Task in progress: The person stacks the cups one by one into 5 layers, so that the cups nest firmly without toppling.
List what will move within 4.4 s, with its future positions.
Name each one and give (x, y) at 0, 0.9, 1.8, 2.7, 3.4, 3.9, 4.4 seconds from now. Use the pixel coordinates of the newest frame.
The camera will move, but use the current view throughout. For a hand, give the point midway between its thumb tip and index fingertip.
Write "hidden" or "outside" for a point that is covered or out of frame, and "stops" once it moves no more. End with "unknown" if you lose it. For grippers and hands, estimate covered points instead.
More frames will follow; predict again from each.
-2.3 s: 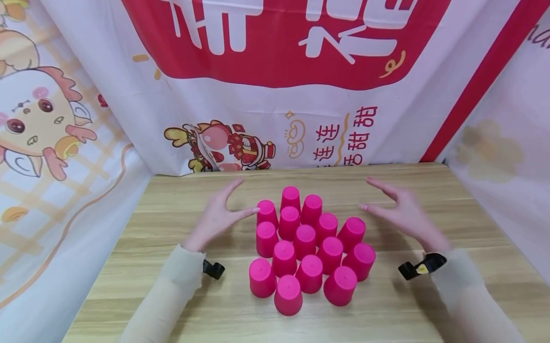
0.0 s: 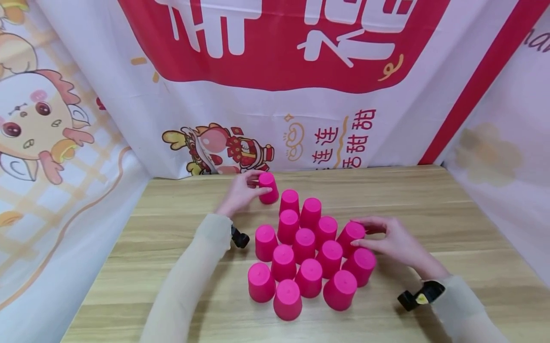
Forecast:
pink plastic cup: (351, 237) (355, 208) (300, 184) (294, 183) stops
left hand: (264, 180) (269, 178) (269, 179) (267, 177) (256, 210) (261, 232) (264, 237)
right hand: (347, 232) (352, 200) (295, 177) (294, 175) (311, 187) (308, 205) (306, 206)

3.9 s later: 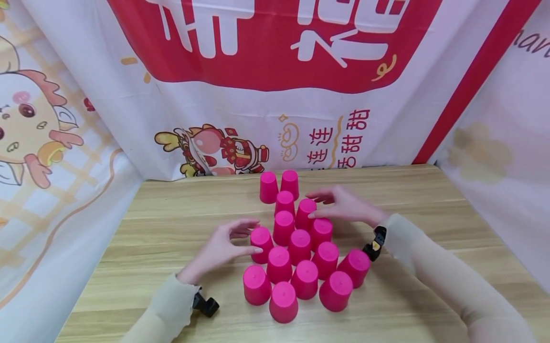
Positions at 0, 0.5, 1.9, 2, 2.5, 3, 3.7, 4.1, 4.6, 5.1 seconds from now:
pink plastic cup: (306, 212) (306, 212) (310, 184) (309, 184) (312, 187) stops
pink plastic cup: (262, 244) (262, 244) (262, 245) (262, 245) (262, 244) (263, 244) (265, 183) (315, 147) (333, 160) (328, 185)
left hand: (256, 234) (259, 239) (259, 239) (259, 239) (260, 239) (260, 239) (256, 179) (306, 141) (326, 155) (326, 177)
right hand: (303, 206) (302, 207) (305, 176) (302, 176) (310, 177) (318, 217) (317, 227) stops

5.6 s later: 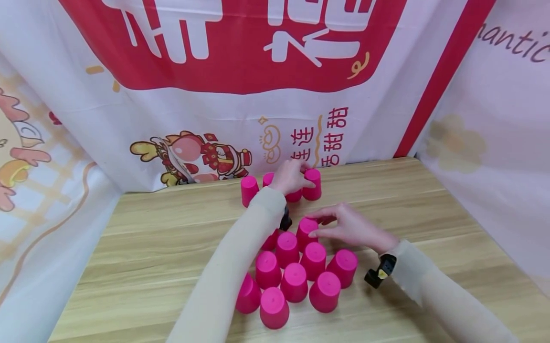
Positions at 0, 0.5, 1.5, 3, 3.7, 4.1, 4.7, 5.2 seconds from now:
pink plastic cup: (307, 232) (306, 232) (307, 230) (330, 184) stops
pink plastic cup: hidden hidden (270, 206) (268, 202) (256, 166) stops
left hand: (309, 176) (308, 158) (259, 197) (265, 196) (251, 160) stops
right hand: (303, 227) (302, 227) (308, 221) (329, 175) (334, 174) (330, 205) (337, 249) (338, 254)

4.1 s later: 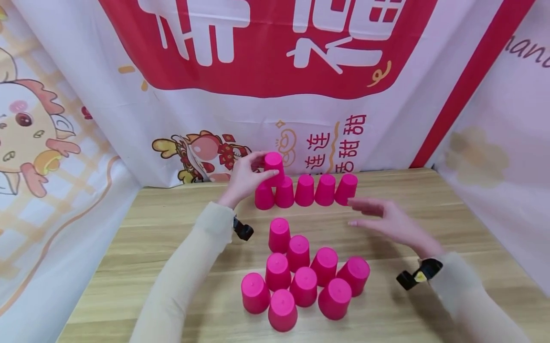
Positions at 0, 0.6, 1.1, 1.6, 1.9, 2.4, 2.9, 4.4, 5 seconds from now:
pink plastic cup: (354, 274) (354, 274) (354, 274) (353, 273) (354, 263) (354, 220) (348, 177) (341, 166) (341, 166)
left hand: (270, 162) (271, 162) (270, 162) (265, 163) (263, 171) (272, 208) (277, 226) unknown
right hand: (345, 211) (351, 255) (352, 261) (349, 267) (351, 257) (353, 214) (349, 168) (345, 151) (348, 168)

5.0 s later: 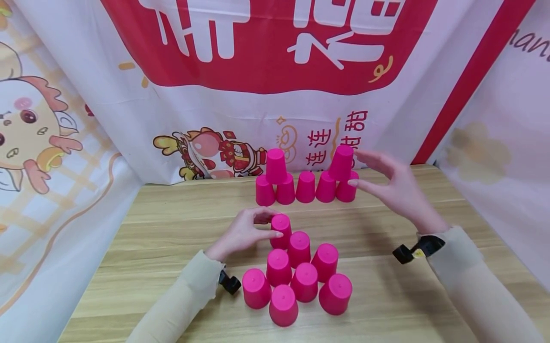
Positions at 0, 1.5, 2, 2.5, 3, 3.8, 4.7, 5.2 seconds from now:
pink plastic cup: (281, 231) hidden (282, 217) (288, 162) (294, 138) (297, 162) stops
pink plastic cup: (325, 261) (325, 261) (325, 260) (325, 261) (325, 261) (325, 260) (342, 180) (336, 137)
right hand: (349, 165) (320, 252) (319, 252) (319, 252) (320, 252) (320, 252) (343, 171) (336, 127)

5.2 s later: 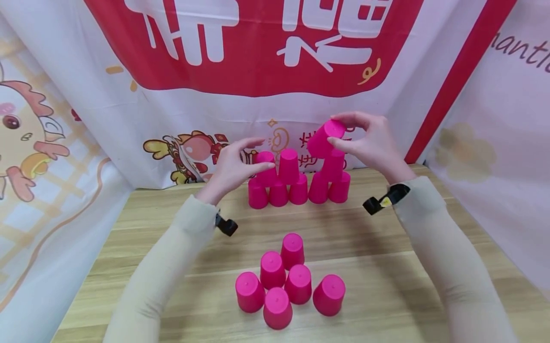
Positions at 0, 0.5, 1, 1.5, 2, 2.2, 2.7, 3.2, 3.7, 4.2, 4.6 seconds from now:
pink plastic cup: (326, 138) (314, 154) (310, 163) stops
pink plastic cup: (249, 292) (249, 292) (249, 292) (249, 292) (249, 291) (249, 290) (247, 288) (244, 253) (252, 217) (256, 160) (267, 134)
left hand: (266, 152) (262, 206) (249, 252) (246, 273) (248, 281) (249, 282) (245, 278) (240, 244) (246, 208) (251, 153) (261, 121)
right hand: (327, 128) (311, 145) (306, 152) (305, 153) (308, 151) (311, 152) (321, 174) (322, 213) (321, 243) (316, 270) (319, 282)

